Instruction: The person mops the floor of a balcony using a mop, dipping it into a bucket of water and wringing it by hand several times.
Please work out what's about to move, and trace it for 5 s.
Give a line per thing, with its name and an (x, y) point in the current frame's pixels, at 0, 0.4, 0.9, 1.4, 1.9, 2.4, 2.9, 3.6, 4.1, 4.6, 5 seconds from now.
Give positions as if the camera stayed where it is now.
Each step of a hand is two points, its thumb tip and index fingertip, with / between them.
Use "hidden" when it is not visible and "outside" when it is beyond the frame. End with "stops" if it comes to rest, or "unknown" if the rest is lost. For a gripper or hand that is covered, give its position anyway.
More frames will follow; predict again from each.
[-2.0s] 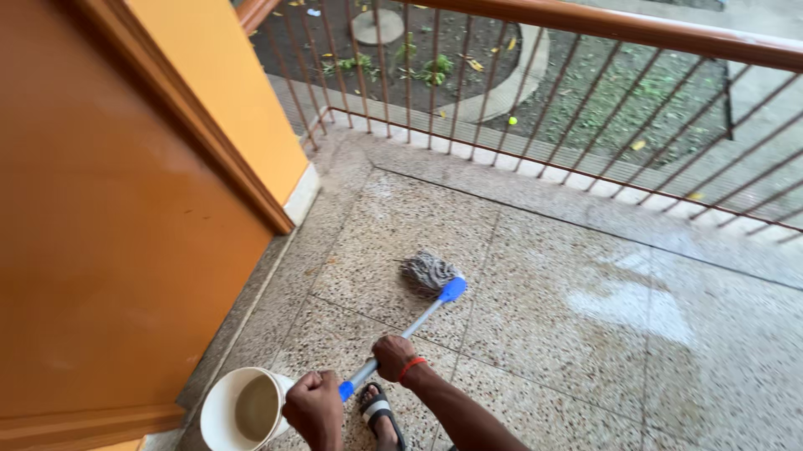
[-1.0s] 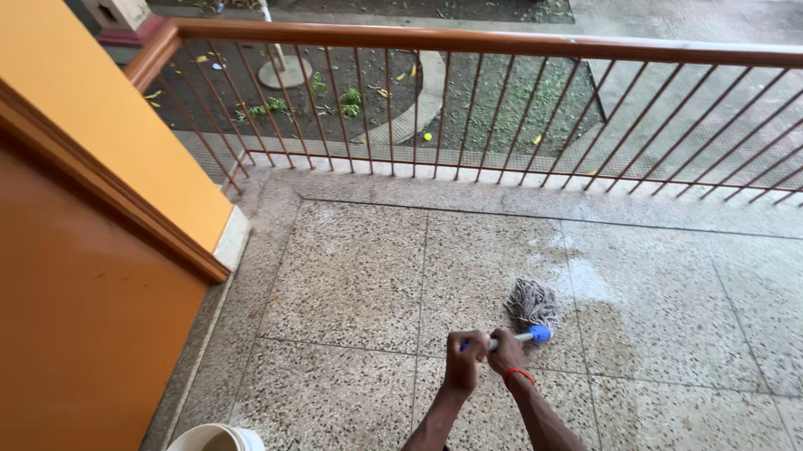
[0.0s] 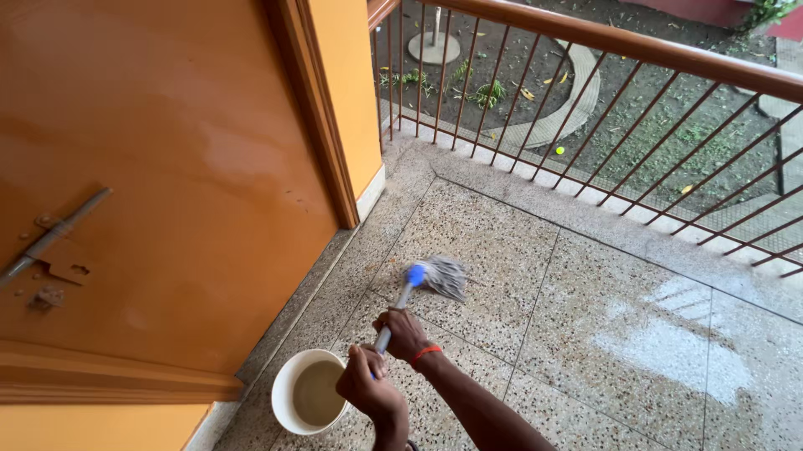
string mop with grey handle and blue fittings: (410, 286) (399, 313) (476, 326) (594, 386) (681, 445) (579, 369) (429, 314) (406, 324) (515, 326) (630, 386) (636, 372)
left hand: (352, 350)/(376, 373) (433, 363)/(438, 383) (413, 401)/(424, 428) (493, 408)/(501, 431) (655, 427)/(650, 437) (500, 328)/(501, 358) (344, 318)/(362, 351) (304, 340)/(324, 365) (400, 334)/(407, 353) (570, 365)/(559, 378) (599, 349)/(594, 365)
right hand: (377, 329)/(384, 335) (379, 361)/(385, 368) (414, 384)/(428, 387) (506, 407)/(518, 417) (619, 421)/(616, 408) (509, 340)/(510, 342) (376, 332)/(374, 328) (351, 362)/(352, 364) (434, 356)/(430, 351) (552, 374)/(548, 373) (581, 350)/(586, 355)

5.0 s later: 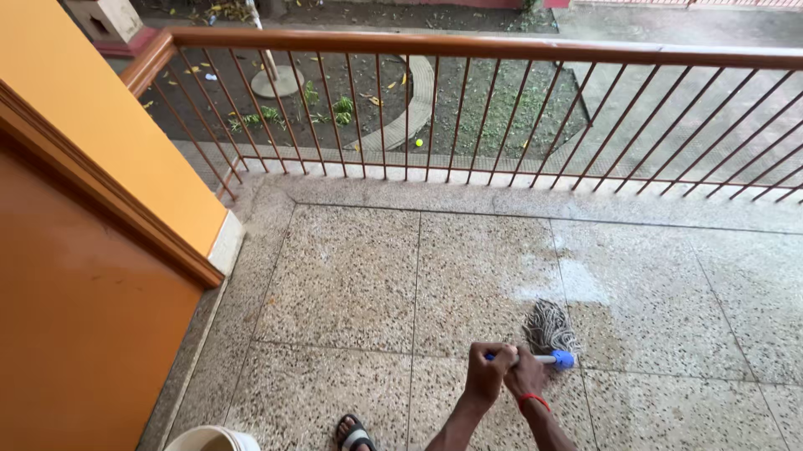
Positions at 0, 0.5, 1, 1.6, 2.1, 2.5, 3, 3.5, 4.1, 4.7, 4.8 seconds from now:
string mop with grey handle and blue fittings: (552, 360) (528, 294) (412, 244) (288, 287) (307, 279) (398, 242) (498, 228) (536, 222) (468, 185) (349, 166) (348, 175)
left hand: (510, 350)/(509, 367) (474, 262)/(475, 281) (367, 263)/(378, 281) (357, 278)/(356, 287) (320, 335)/(327, 345) (393, 290)/(392, 305) (458, 228)/(451, 237) (505, 173)/(500, 191) (413, 151)/(412, 164) (367, 183)/(380, 195) (386, 183)/(392, 195)
right hand: (506, 350)/(513, 353) (479, 287)/(485, 293) (378, 277)/(381, 280) (319, 326)/(322, 322) (326, 342)/(333, 338) (390, 308)/(398, 304) (451, 254)/(455, 258) (495, 214)/(504, 221) (428, 194)/(430, 201) (350, 220)/(358, 222) (356, 231)/(364, 231)

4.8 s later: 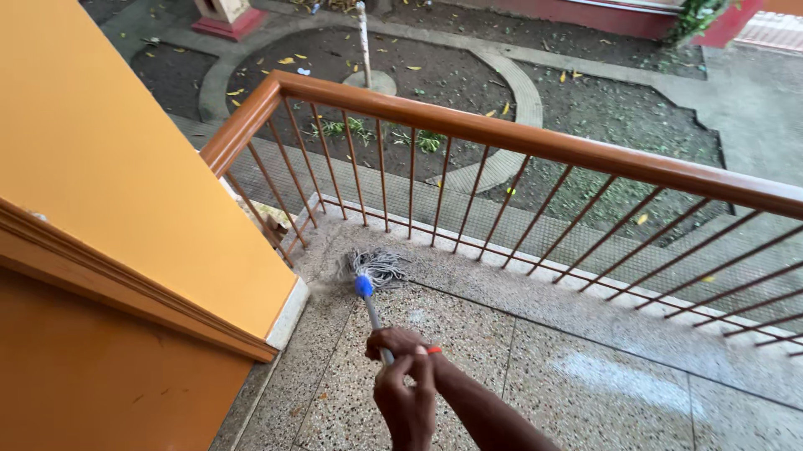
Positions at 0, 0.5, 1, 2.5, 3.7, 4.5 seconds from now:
string mop with grey handle and blue fittings: (368, 298) (388, 291) (486, 288) (520, 269) (342, 227) (317, 236)
left hand: (411, 352)/(419, 366) (384, 352)/(383, 369) (424, 361)/(434, 376) (470, 236)/(469, 258) (441, 250)/(447, 271) (372, 254)/(378, 258)
right hand: (369, 358)/(378, 359) (370, 364)/(382, 360) (439, 358)/(449, 359) (477, 270)/(483, 268) (377, 269)/(383, 268) (334, 277)/(339, 274)

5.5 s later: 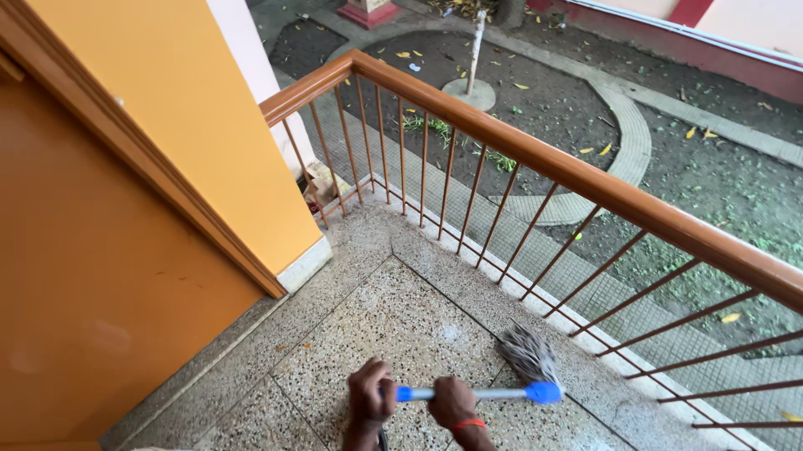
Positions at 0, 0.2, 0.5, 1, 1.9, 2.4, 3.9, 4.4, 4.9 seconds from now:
string mop with grey handle and blue fittings: (517, 393) outside (563, 428) (476, 279) (357, 220) (351, 230) (553, 383) (566, 412) (538, 382)
left hand: (388, 375)/(388, 384) (476, 403)/(474, 407) (533, 371)/(523, 378) (432, 244)/(433, 262) (397, 260)/(392, 270) (408, 264)/(402, 274) (489, 392)/(476, 411) (524, 372)/(503, 384) (481, 302)/(473, 334)
right hand: (433, 398)/(438, 398) (491, 425)/(493, 424) (519, 393)/(533, 390) (450, 289)/(455, 288) (360, 294)/(368, 297) (373, 287)/(383, 295) (479, 410)/(494, 423) (511, 403)/(511, 406) (476, 343)/(484, 354)

